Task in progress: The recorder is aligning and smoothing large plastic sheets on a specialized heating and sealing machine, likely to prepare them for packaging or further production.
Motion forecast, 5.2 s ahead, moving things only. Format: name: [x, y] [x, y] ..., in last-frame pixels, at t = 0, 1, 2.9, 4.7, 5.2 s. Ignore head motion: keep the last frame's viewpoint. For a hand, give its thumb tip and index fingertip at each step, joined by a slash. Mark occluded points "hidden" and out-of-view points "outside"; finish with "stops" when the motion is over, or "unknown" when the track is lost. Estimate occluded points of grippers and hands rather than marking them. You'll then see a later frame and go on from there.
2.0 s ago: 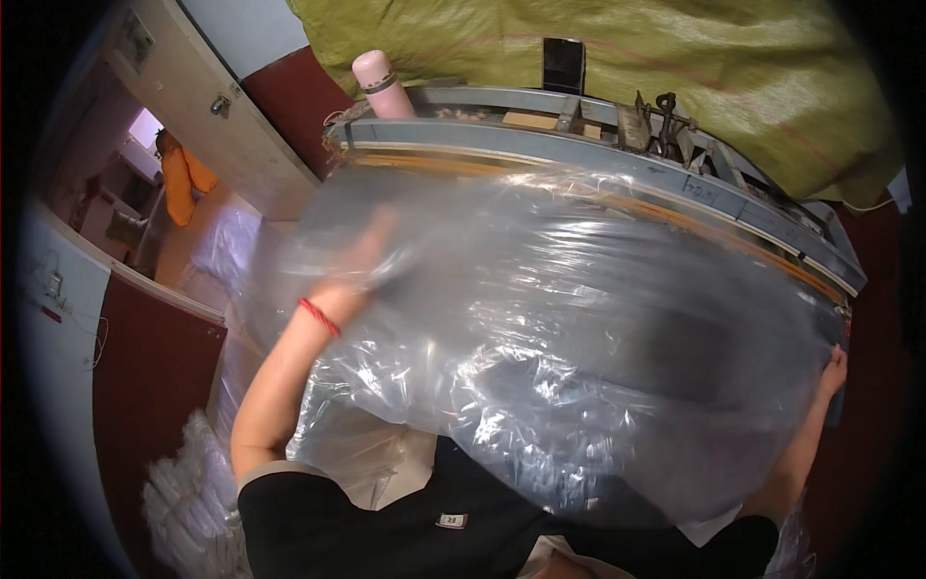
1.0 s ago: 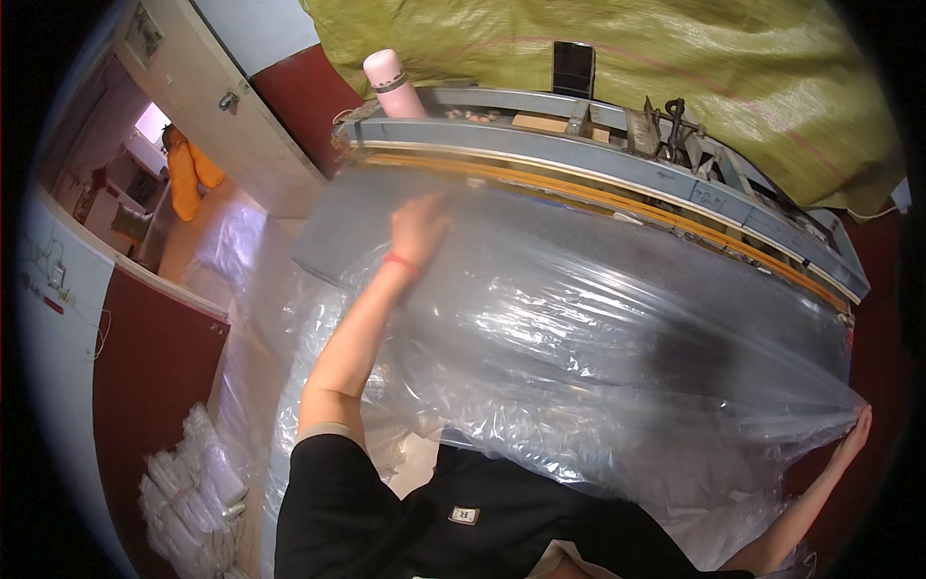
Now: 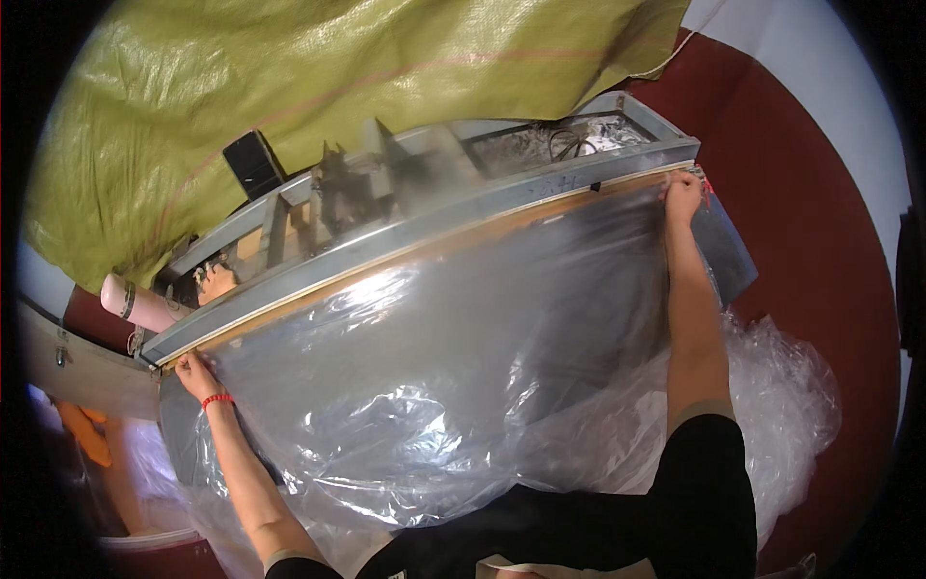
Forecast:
large clear plastic sheet: [456, 369] [364, 465] [453, 408] [411, 407] [409, 430]
left hand: [189, 346]/[191, 352] [216, 426]/[213, 423] [190, 480]/[177, 481] [202, 492]/[191, 473] [241, 435]/[220, 417]
right hand: [675, 170]/[678, 173] [382, 288]/[372, 246] [732, 217]/[736, 223] stops

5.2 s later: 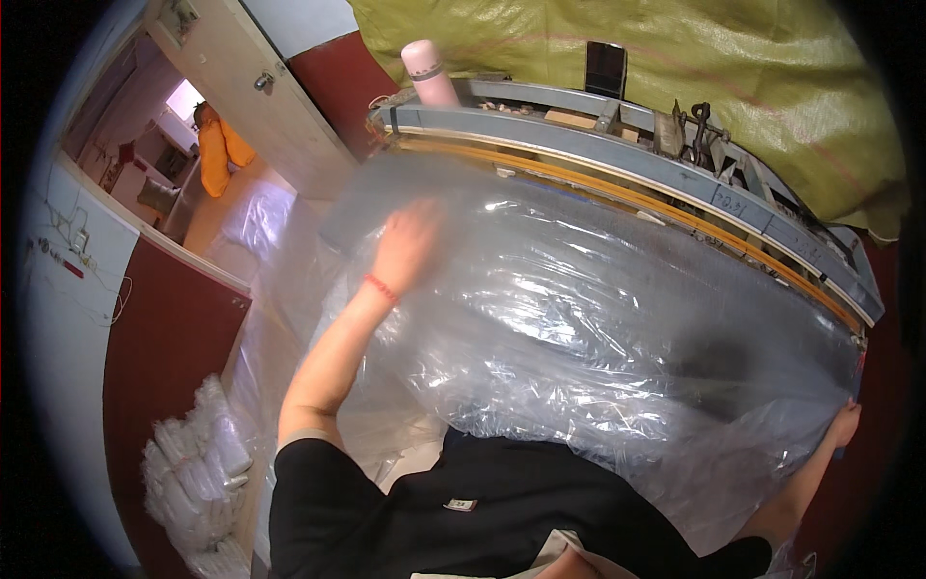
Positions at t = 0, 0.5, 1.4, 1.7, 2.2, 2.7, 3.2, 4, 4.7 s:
large clear plastic sheet: [572, 347] [577, 347] [635, 341] [639, 320] [634, 318] [602, 328] [534, 359] [562, 336] [654, 404]
left hand: [439, 239]/[440, 211] [446, 206]/[443, 213] [413, 165]/[414, 169] [414, 150]/[411, 157] [404, 150]/[403, 151] [427, 185]/[428, 182] [394, 266]/[395, 257] [356, 152]/[345, 142] [617, 263]/[617, 270]
right hand: [853, 398]/[852, 407] [853, 399]/[852, 407] [856, 352]/[855, 359] [849, 321]/[848, 327] [859, 332]/[857, 335] [892, 357]/[897, 355] [522, 247]/[528, 242] [863, 439]/[860, 439] [849, 410]/[850, 419]

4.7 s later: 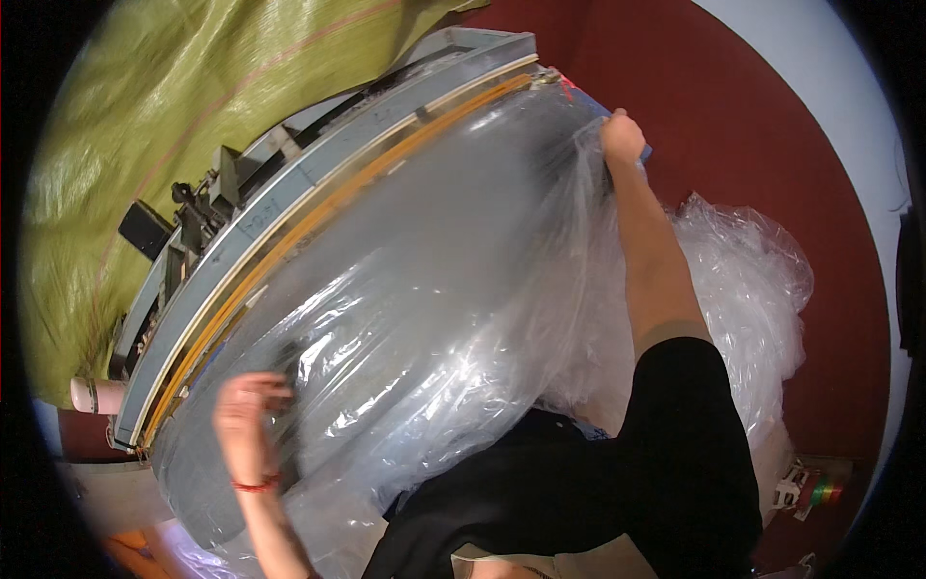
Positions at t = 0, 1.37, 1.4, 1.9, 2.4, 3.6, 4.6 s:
large clear plastic sheet: [463, 340] [385, 404] [384, 402] [385, 392] [395, 395] [353, 363] [343, 476]
left hand: [252, 391]/[269, 380] [288, 500]/[300, 505] [294, 502]/[305, 506] [251, 417]/[230, 402] [224, 408]/[209, 407] [153, 429]/[160, 422] [230, 424]/[234, 424]
right hand: [608, 121]/[619, 123] [606, 114]/[616, 116] [606, 114]/[615, 117] [620, 112]/[625, 115] [657, 108]/[655, 108] [522, 84]/[529, 82] [257, 409]/[224, 389]

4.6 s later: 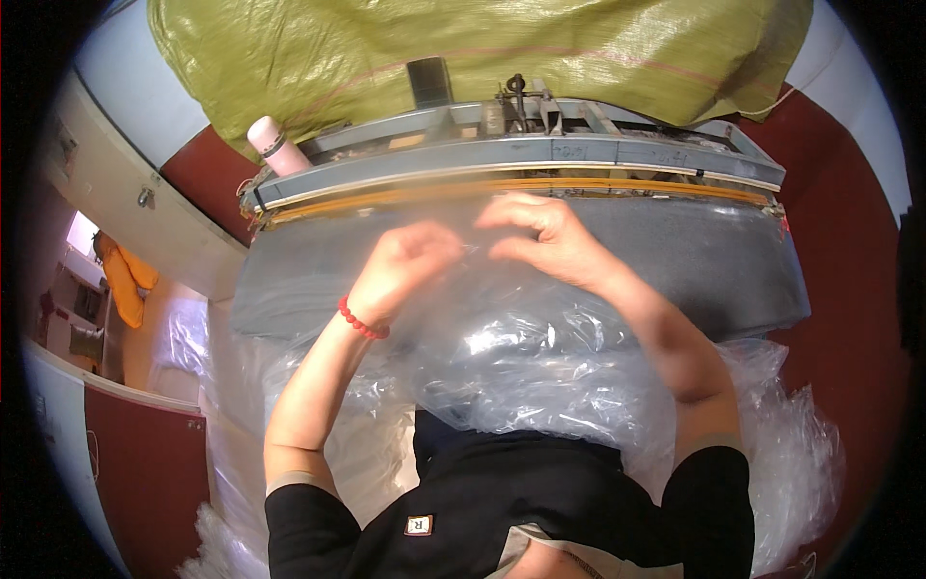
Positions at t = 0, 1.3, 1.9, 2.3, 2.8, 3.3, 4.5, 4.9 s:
large clear plastic sheet: [506, 355] [466, 325] [612, 340] [653, 320] [524, 366] [517, 351] [537, 336] [544, 345]
left hand: [459, 248]/[455, 253] [309, 281]/[290, 263] [580, 261]/[593, 247] [714, 431]/[716, 431] [208, 346]/[232, 315] [403, 348]/[417, 305] [471, 257]/[464, 233] [462, 229]/[451, 210]
right hand: [498, 256]/[486, 222] [793, 257]/[796, 262] [793, 249]/[793, 258] [796, 256]/[794, 263] [796, 257]/[796, 259] [795, 257]/[797, 262] [800, 259]/[798, 264] [836, 282]/[830, 280]

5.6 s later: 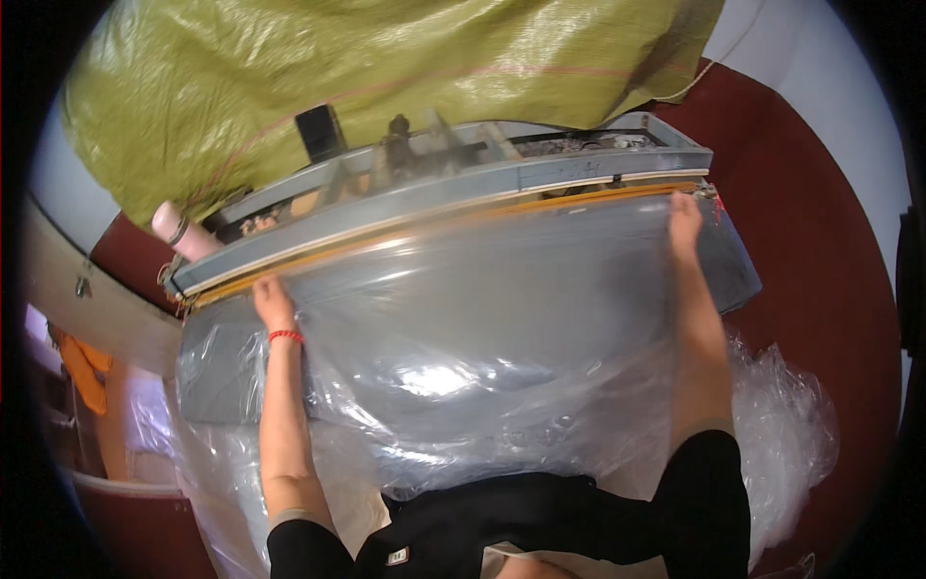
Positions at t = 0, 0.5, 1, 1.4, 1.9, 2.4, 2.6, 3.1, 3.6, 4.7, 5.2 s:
large clear plastic sheet: [485, 355] [469, 338] [470, 360] [426, 393] [397, 401] [495, 389] [476, 405] [515, 390] [539, 375] [501, 403] [477, 413]
left hand: [272, 269]/[278, 273] [259, 276]/[257, 282] [279, 284]/[279, 283] [288, 327]/[282, 319] [170, 349]/[165, 331] [333, 463]/[307, 428] [371, 494]/[360, 478] [334, 330]/[327, 312] [517, 373]/[520, 373] [412, 451]/[409, 434] [285, 456]/[275, 433]
right hand: [684, 194]/[682, 197] [675, 188]/[677, 191] [686, 196]/[687, 201] [508, 221]/[510, 188] [514, 240]/[522, 243] [693, 246]/[700, 254] [699, 245]/[706, 252] stops

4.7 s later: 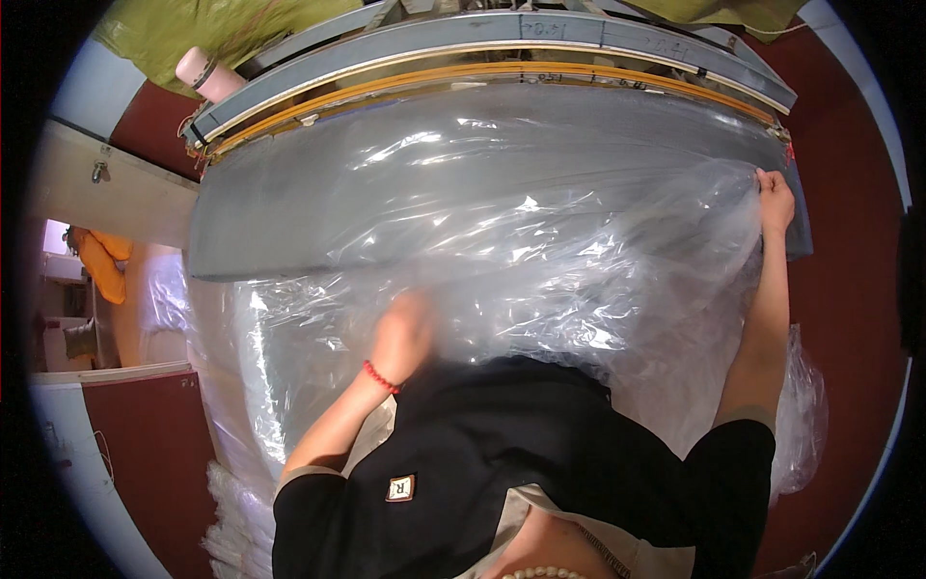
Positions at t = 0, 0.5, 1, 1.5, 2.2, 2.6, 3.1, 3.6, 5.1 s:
large clear plastic sheet: [535, 275] [512, 274] [507, 259] [515, 242] [515, 239] [512, 245] [513, 237] [497, 209] [489, 281]
left hand: [429, 315]/[428, 294] [281, 300]/[274, 274] [260, 259]/[263, 245] [327, 200]/[337, 156] [376, 136]/[369, 128] [363, 137]/[358, 137] [361, 125]/[356, 123] [281, 121]/[284, 126] [385, 190]/[409, 179]
right hand: [761, 169]/[766, 179] [763, 171]/[767, 181] [763, 172]/[767, 184] [764, 179]/[769, 190] [766, 181]/[770, 191] [767, 181]/[770, 191] [791, 192]/[787, 196] [709, 95]/[709, 100] [417, 130]/[403, 102]

